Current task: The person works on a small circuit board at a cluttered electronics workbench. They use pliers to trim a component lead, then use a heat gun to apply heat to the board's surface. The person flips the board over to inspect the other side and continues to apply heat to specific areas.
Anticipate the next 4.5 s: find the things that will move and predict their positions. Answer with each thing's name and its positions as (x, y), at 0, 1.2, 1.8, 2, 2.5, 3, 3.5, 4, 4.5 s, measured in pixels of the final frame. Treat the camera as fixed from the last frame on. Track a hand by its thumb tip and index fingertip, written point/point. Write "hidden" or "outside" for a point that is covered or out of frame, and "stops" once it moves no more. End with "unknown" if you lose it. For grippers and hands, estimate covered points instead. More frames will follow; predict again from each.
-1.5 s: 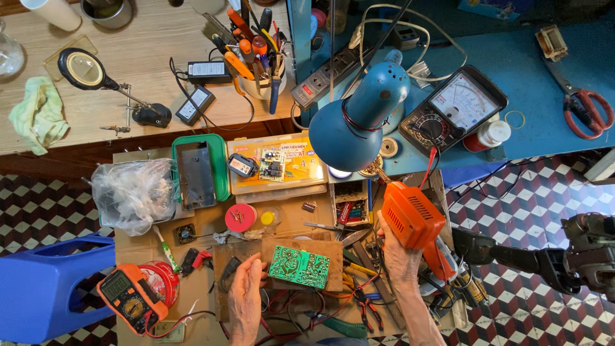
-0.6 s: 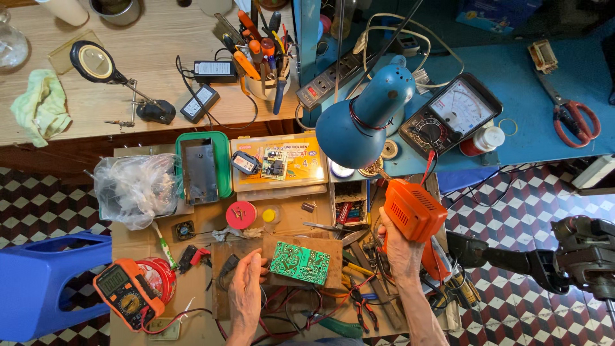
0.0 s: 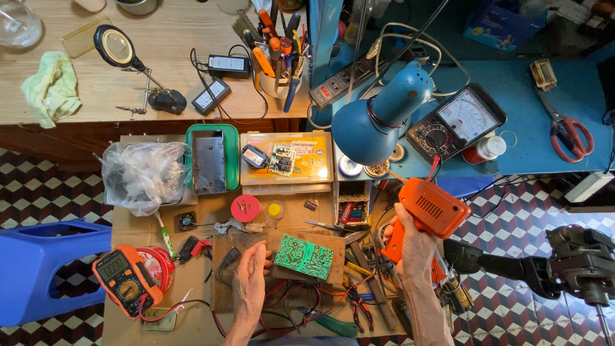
orange soldering gun: (430, 210) (425, 205) (428, 205) (417, 210) (372, 267) (347, 279) (338, 300) (332, 303) outside
left hand: (258, 249)/(264, 245) (257, 248)/(264, 246) (256, 249)/(264, 246) (253, 247)/(262, 243) (351, 259)/(350, 242) (354, 287)/(348, 262) (310, 267)/(344, 270) (310, 296)/(335, 289) (319, 316)/(341, 310)
right hand: (399, 207)/(402, 208) (394, 203)/(395, 203) (396, 206)/(403, 201) (389, 213)/(398, 208) (381, 266)/(394, 243) (375, 288)/(373, 256) (364, 319)/(363, 266) (318, 307)/(370, 272) (358, 332)/(392, 291)

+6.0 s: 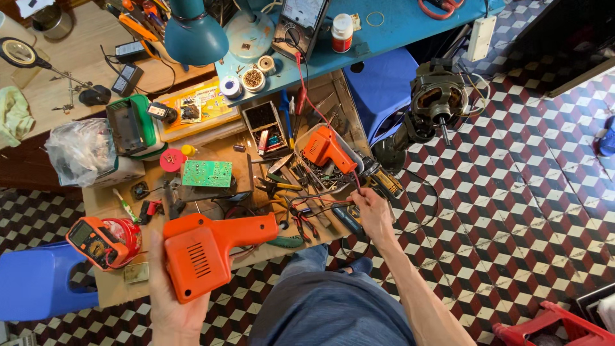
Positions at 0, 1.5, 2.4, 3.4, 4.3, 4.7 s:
orange soldering gun: (204, 252) (223, 156) (223, 175) (327, 161) (358, 189) (567, 225)
analog multimeter's red test lead: (329, 130) (313, 130) (301, 104) (300, 113) (309, 126) (297, 115)
left hand: (149, 238)/(186, 223) (175, 140)/(202, 131) (173, 164)/(196, 153) (281, 160)/(297, 155) (267, 155)/(270, 164) (324, 204)/(319, 189)
right hand: (356, 196)/(352, 200) (318, 210)/(321, 221) (301, 82)/(286, 104) (229, 142)/(253, 139) (376, 192)/(363, 170) (480, 204)/(502, 186)

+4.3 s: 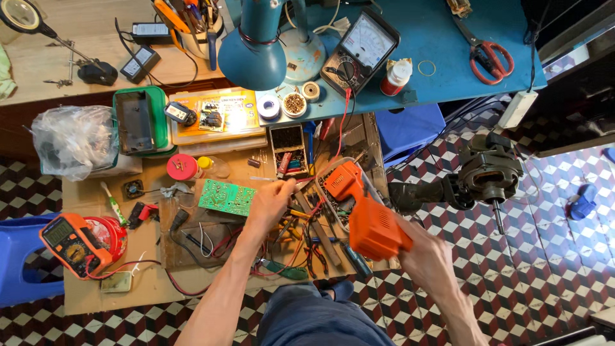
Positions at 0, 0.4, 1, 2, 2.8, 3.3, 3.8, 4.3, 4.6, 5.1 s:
orange soldering gun: (379, 231) outside outside outside (403, 27) (404, 33) stops
analog multimeter's red test lead: (336, 154) (319, 135) stops
left hand: (291, 181)/(289, 188) (345, 243)/(340, 225) (427, 231)/(433, 229) outside (365, 259)/(352, 256) (421, 251)/(409, 243) (381, 342)/(379, 290) outside outside (208, 303)/(203, 290)
right hand: (402, 242)/(393, 217) (527, 292)/(548, 276) outside/(602, 332) outside (417, 44)/(423, 7) (491, 20)/outside outside/(406, 336) (361, 272)/(354, 255) (340, 203)/(349, 185) (275, 221)/(281, 197)

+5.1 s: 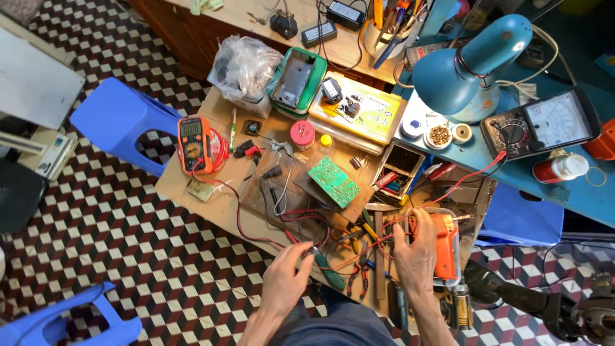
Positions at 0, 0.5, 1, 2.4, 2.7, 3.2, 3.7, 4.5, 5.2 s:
small green-backed circuit board: (333, 183) (335, 175) (345, 187) (378, 164) (369, 163) (364, 164) (361, 168) stops
black power cord: hidden hidden hidden hidden (399, 189) (393, 191) (391, 193) (386, 196) (386, 199)
left hand: (308, 258)/(306, 244) (335, 205)/(349, 164) (327, 192)/(351, 158) (369, 148)/(377, 149) (358, 140)/(374, 164) (355, 138)/(370, 158) (352, 141)/(369, 160) (347, 144)/(362, 162) (348, 144)/(363, 162)
right hand: (398, 229)/(416, 212) (369, 271)/(387, 266) (364, 226)/(377, 219) (430, 166)/(424, 164) (430, 154)/(424, 153) (422, 155)/(415, 155) (419, 156)/(412, 158) (412, 159)/(405, 160) (411, 162)/(403, 163)

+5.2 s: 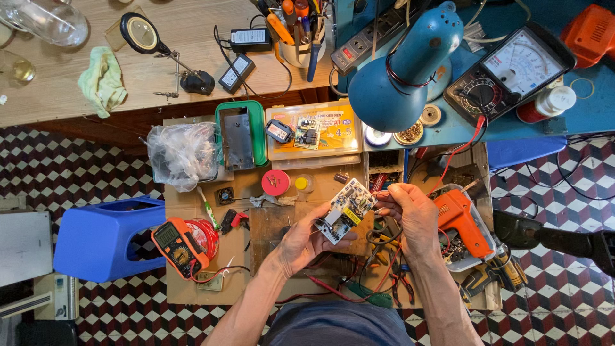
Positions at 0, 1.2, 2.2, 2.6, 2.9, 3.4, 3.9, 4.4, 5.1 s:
small green-backed circuit board: (345, 210) (348, 186) (332, 203) (323, 219) (322, 226) (337, 230) (331, 229) stops
black power cord: (388, 238) (393, 225) (391, 233) (398, 222) (389, 240) (377, 245) (373, 245) (360, 256) (349, 203)
left hand: (323, 204)/(347, 210) (326, 176)/(344, 180) (305, 197)/(334, 196) (299, 221)/(326, 211) (301, 234)/(317, 213) (322, 231)/(331, 219) (318, 235)/(315, 220) (357, 296)/(357, 284) (347, 238)/(370, 238)
right hand: (396, 186)/(389, 189) (398, 171)/(390, 172) (372, 244)/(367, 236) (387, 257)/(381, 251) (377, 258)/(367, 250) (381, 228)/(376, 221) (386, 225)/(383, 225) (386, 224)/(378, 227) (377, 268)/(370, 267)

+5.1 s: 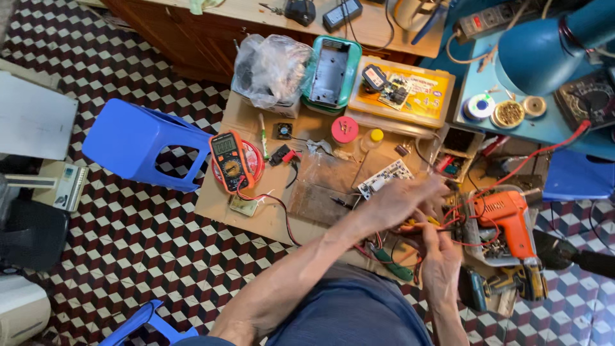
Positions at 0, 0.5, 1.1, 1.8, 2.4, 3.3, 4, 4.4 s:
black power cord: (428, 159) (511, 197) (579, 200) (425, 208) (530, 249) outside hidden hidden
digital multimeter's red and black test leads: (287, 221) (296, 227) (304, 217) hidden hidden hidden hidden hidden
left hand: (435, 180)/(443, 194) (385, 236)/(393, 216) (311, 210)/(311, 210) (391, 191)/(394, 167) (454, 208)/(447, 207) outside outside outside
right hand: (428, 230)/(417, 230) (472, 220)/(450, 220) (538, 218)/(510, 215) (471, 215)/(460, 211) (525, 253)/(548, 244) outside outside outside

